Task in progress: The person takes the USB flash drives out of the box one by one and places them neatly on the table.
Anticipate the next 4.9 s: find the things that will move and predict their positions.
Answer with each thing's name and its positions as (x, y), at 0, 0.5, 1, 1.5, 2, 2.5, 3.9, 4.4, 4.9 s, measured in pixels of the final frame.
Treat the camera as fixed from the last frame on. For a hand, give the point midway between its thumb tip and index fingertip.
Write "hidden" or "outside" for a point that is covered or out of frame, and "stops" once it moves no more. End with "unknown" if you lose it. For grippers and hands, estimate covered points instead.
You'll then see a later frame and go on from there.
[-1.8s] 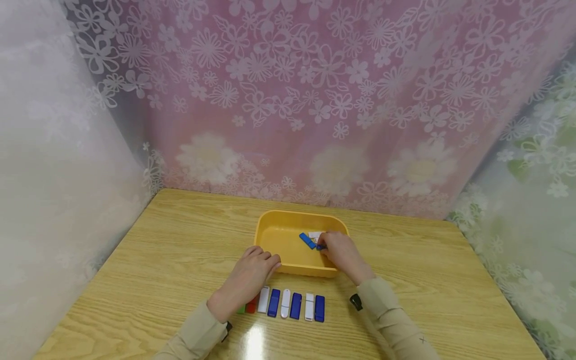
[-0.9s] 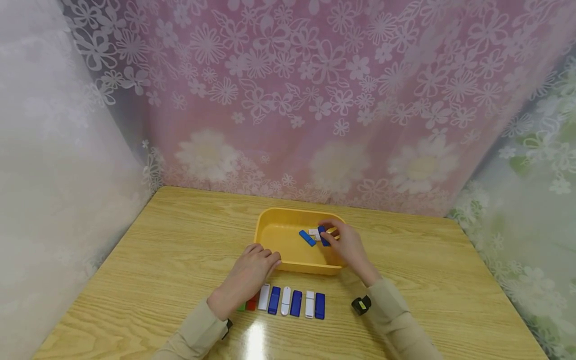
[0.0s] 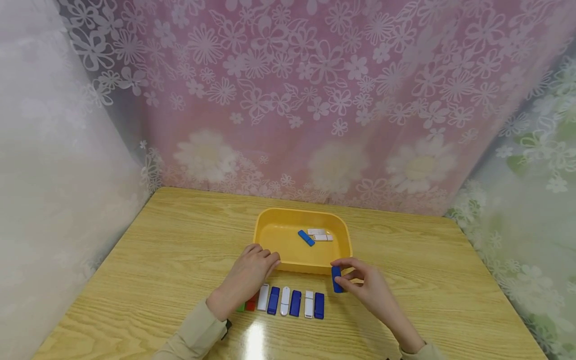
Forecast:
dark blue USB flash drive: (337, 279) (332, 303) stops
light blue USB flash drive: (306, 238) (306, 238) (306, 238) (306, 238) (306, 238) (306, 238) (312, 237) (333, 239) (342, 265)
right hand: (339, 271) (334, 297) (333, 298) (340, 274) (332, 243) (315, 231) (313, 232) (336, 233) (345, 258)

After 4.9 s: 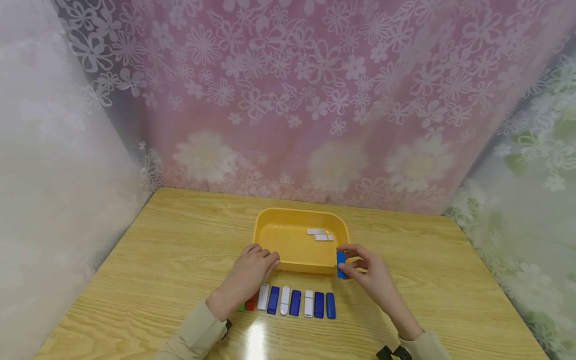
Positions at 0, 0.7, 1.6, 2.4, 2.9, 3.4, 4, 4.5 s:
light blue USB flash drive: (341, 264) (343, 304) stops
right hand: (344, 257) (344, 297) (347, 277) (330, 237) (325, 237) (325, 239) (322, 237) (320, 230)

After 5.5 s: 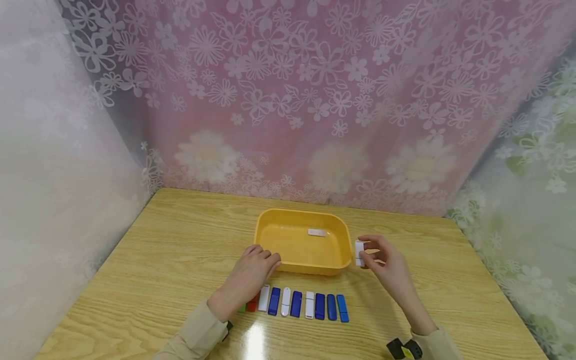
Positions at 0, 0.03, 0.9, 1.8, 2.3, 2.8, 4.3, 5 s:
white USB flash drive: (359, 253) (361, 256) (353, 303) (353, 308) stops
white USB flash drive: (317, 232) (317, 232) (317, 232) (317, 232) (317, 232) (317, 232) (316, 236) (345, 242)
right hand: (364, 246) (364, 248) (353, 297) (360, 269) (338, 243) (325, 231) (319, 234) (348, 235)

